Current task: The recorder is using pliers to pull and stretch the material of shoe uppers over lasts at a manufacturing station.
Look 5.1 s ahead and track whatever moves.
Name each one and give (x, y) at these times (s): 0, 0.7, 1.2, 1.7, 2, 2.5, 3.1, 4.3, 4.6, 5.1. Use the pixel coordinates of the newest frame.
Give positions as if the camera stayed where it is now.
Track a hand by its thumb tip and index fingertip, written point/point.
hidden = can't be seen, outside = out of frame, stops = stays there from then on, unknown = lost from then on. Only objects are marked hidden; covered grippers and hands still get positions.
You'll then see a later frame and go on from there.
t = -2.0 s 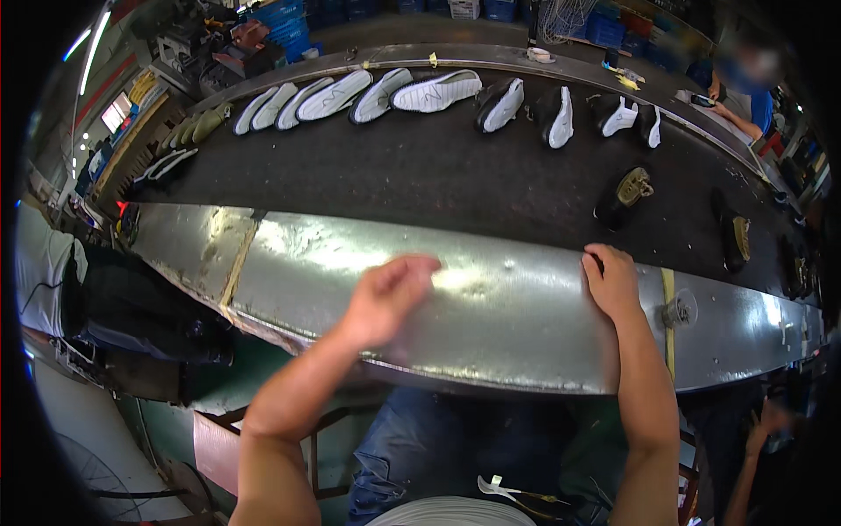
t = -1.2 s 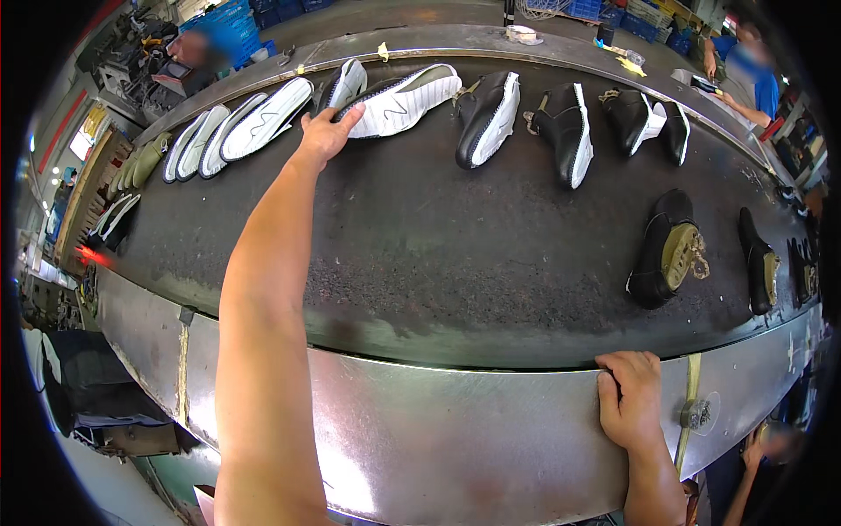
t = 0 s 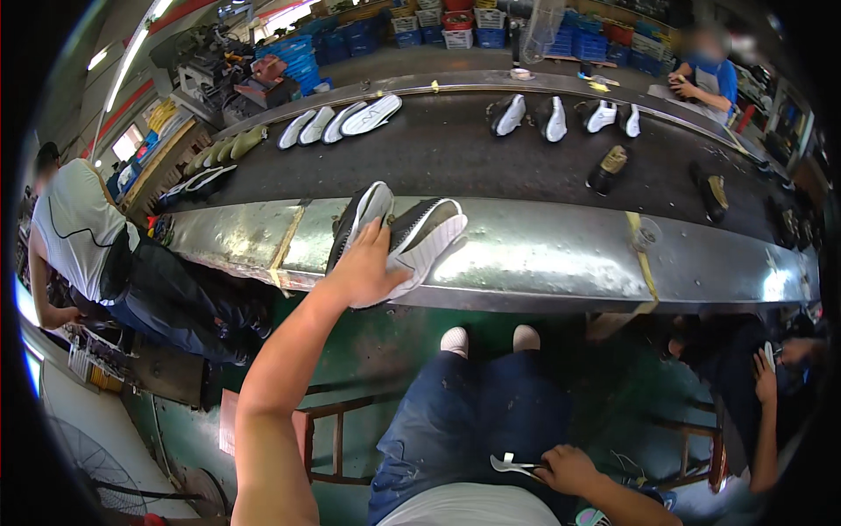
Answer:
black shoe on a last with white insole: (418, 246) (443, 317) (499, 440) (486, 435) (500, 438) (492, 433) (498, 431) (532, 423) stops
metal lasting pliers: (526, 468) (550, 454) (532, 390) (547, 414) (531, 418) (520, 407) (539, 417) (570, 381) (567, 380) (571, 351)
left hand: (405, 273)/(385, 228) (449, 259)/(435, 232) (504, 408)/(488, 354) (486, 396)/(480, 363) (498, 398)/(493, 365) (489, 386)/(489, 361) (497, 384)/(496, 361) (530, 419)/(515, 389) (545, 385)/(533, 356) (549, 387)/(546, 365)
right hand: (538, 474)/(546, 460) (558, 472)/(553, 459) (508, 431)/(525, 405) (539, 443)/(538, 432) (532, 446)/(519, 442) (522, 427)/(526, 413) (540, 444)/(541, 437) (556, 407)/(562, 395) (556, 406)/(563, 394) (560, 377)/(565, 366)

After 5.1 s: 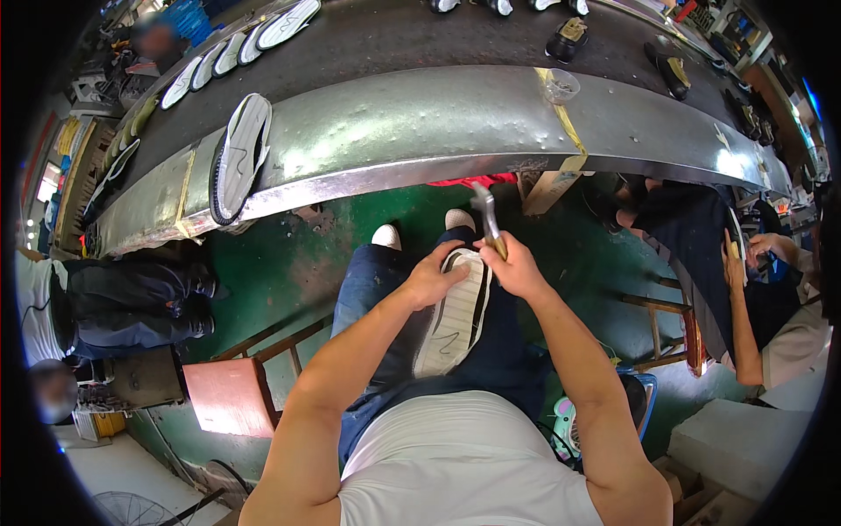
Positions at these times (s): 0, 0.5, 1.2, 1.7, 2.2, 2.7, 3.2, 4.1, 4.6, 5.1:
metal lasting pliers: (490, 225) (497, 258) (469, 281) (483, 325) (471, 308) (479, 309) (489, 292) (457, 337) (475, 350) (470, 311)
left hand: (469, 268)/(463, 244) (436, 299)/(428, 284) (428, 329)/(434, 287) (449, 332)/(426, 298) (445, 318)/(425, 295) (442, 319)/(434, 287) (444, 320)/(449, 286) (436, 290)/(453, 290) (444, 318)/(438, 274) (449, 322)/(426, 286)
right hand: (479, 255)/(484, 242) (472, 296)/(495, 271) (451, 323)/(487, 286) (495, 353)/(494, 340) (496, 324)/(500, 312) (493, 332)/(496, 324) (497, 316)/(501, 317) (483, 348)/(480, 323) (489, 367)/(493, 358) (478, 333)/(488, 332)

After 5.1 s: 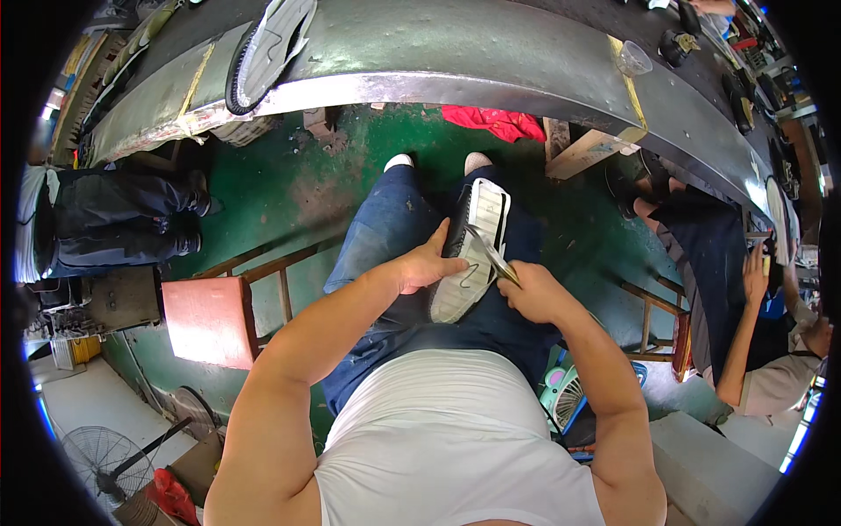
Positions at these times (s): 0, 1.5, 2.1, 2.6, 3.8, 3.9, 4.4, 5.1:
metal lasting pliers: (494, 258) (486, 292) (519, 285) (538, 285) (489, 268) (495, 266) (502, 272) (519, 227)
left hand: (469, 265)/(446, 222) (461, 289)/(440, 241) (443, 297)/(441, 225) (505, 187)/(494, 165) (468, 224)/(475, 210) (476, 226)/(476, 211) (487, 232)/(479, 213) (492, 234)/(485, 225)
right hand: (500, 283)/(508, 284) (484, 304)/(496, 301) (516, 309)/(512, 310) (525, 312)/(522, 304) (490, 289)/(496, 282) (496, 292)/(499, 285) (496, 294)/(486, 297) (527, 243)/(534, 267)

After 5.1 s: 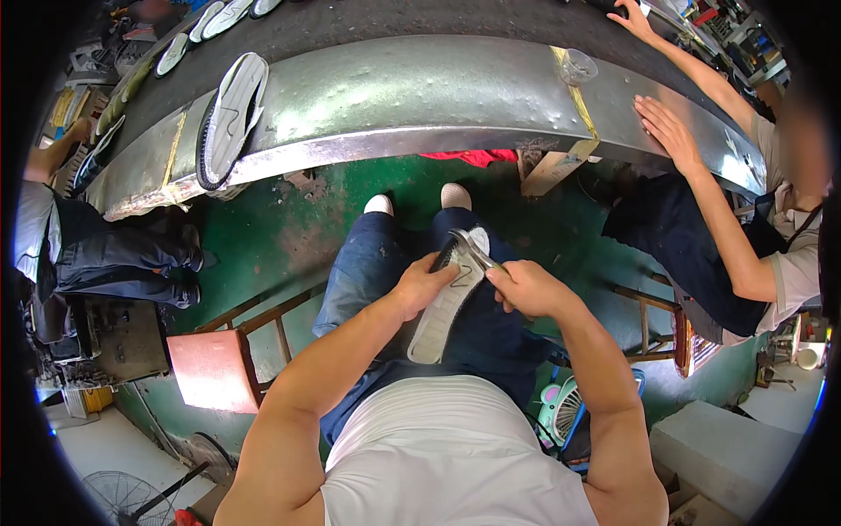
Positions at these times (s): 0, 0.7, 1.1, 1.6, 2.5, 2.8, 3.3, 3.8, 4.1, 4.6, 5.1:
black shoe on a last with white insole: (447, 295) (449, 293) (446, 297) (447, 293) (450, 293) (454, 295) (446, 292) (412, 258) (371, 1) outside (376, 1)
black shoe on a last with white insole: (231, 120) (231, 120) (231, 120) (231, 120) (231, 120) (231, 120) (231, 120) (231, 120) (231, 120) (231, 120) (230, 149)
metal lasting pliers: (484, 259) (464, 323) (466, 333) (461, 335) (466, 356) (477, 359) (466, 279) (497, 295) (494, 290) stops
left hand: (459, 269)/(455, 259) (464, 272)/(465, 267) (455, 276)/(455, 270) (455, 293)/(437, 260) (453, 299)/(437, 260) (440, 331)/(426, 290) (440, 330)/(419, 285) (383, 303)/(380, 257) (345, 26)/(336, 13) (324, 26)/(331, 15) (239, 75)/(247, 79)
right hand: (492, 273)/(503, 295) (484, 344)/(482, 314) (482, 350)/(487, 338) (497, 356)/(495, 334) (489, 372)/(487, 358) (502, 372)/(497, 358) (470, 307)/(477, 309) (501, 307)/(489, 320) (499, 298)/(486, 312) (506, 293)/(489, 309) (504, 291)/(487, 307)

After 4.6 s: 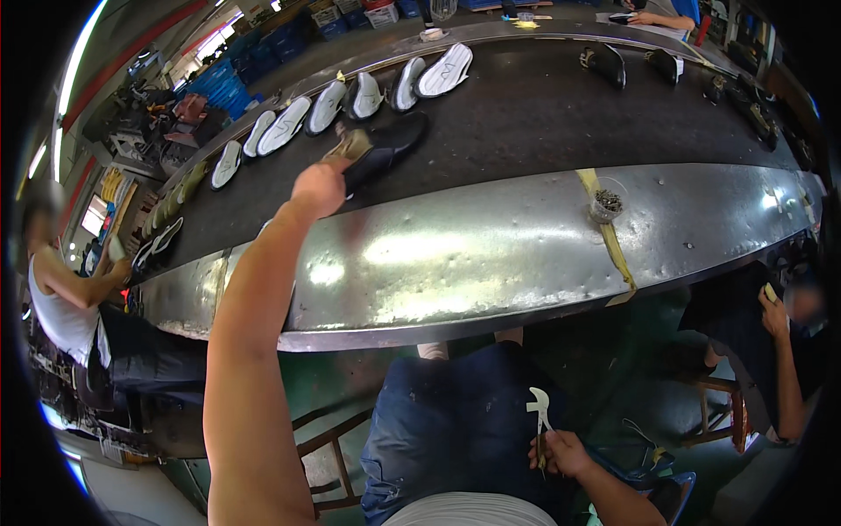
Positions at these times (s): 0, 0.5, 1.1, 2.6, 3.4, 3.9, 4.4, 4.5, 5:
black shoe on a last with white insole: (374, 150) (359, 216) stops
black shoe on a last with white insole: (240, 256) (269, 319) (429, 475) (436, 461) (434, 511) (447, 521) (473, 446) (476, 446) (485, 441)
metal lasting pliers: (541, 423) (539, 425) (503, 472) (469, 434) (502, 460) (465, 468) (522, 420) (516, 433) (542, 447)
left hand: (338, 184)/(343, 167) (262, 254)/(273, 248) (434, 452)/(427, 411) (426, 416)/(424, 390) (441, 518)/(426, 477) outside/(433, 503) (449, 436)/(454, 429) (452, 438)/(461, 431) (478, 469)/(469, 422)
right hand: (548, 432)/(533, 446) (547, 430)/(531, 444) (501, 501)/(503, 487) (473, 452)/(479, 443) (472, 489)/(475, 471) (454, 495)/(451, 477) (495, 437)/(506, 431) (485, 452)/(507, 438) (535, 471)/(538, 455)

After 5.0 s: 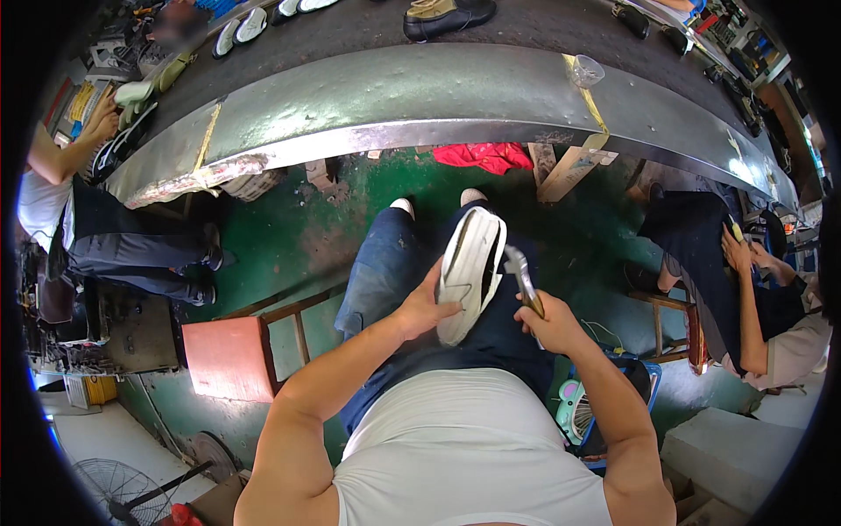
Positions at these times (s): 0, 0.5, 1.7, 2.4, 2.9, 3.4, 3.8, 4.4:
black shoe on a last with white insole: (469, 275) (473, 276) (470, 261) (469, 262) (469, 263) (469, 270) (469, 265) (455, 240)
metal lasting pliers: (526, 287) (478, 305) (488, 252) (481, 227) (494, 247) (478, 273) (478, 283) (535, 281)
left hand: (461, 309)/(451, 261) (466, 317)/(451, 268) (446, 255)/(444, 244) (462, 266)/(465, 237) (454, 279)/(440, 257) (450, 290)/(437, 268) (460, 310)/(439, 262) (486, 187)/(472, 174)
right hand: (519, 312)/(520, 298) (505, 316)/(503, 301) (502, 278)/(506, 259) (487, 239)/(495, 237) (497, 262)/(509, 271) (484, 290)/(495, 300) (485, 296)/(498, 301) (523, 305)/(521, 295)

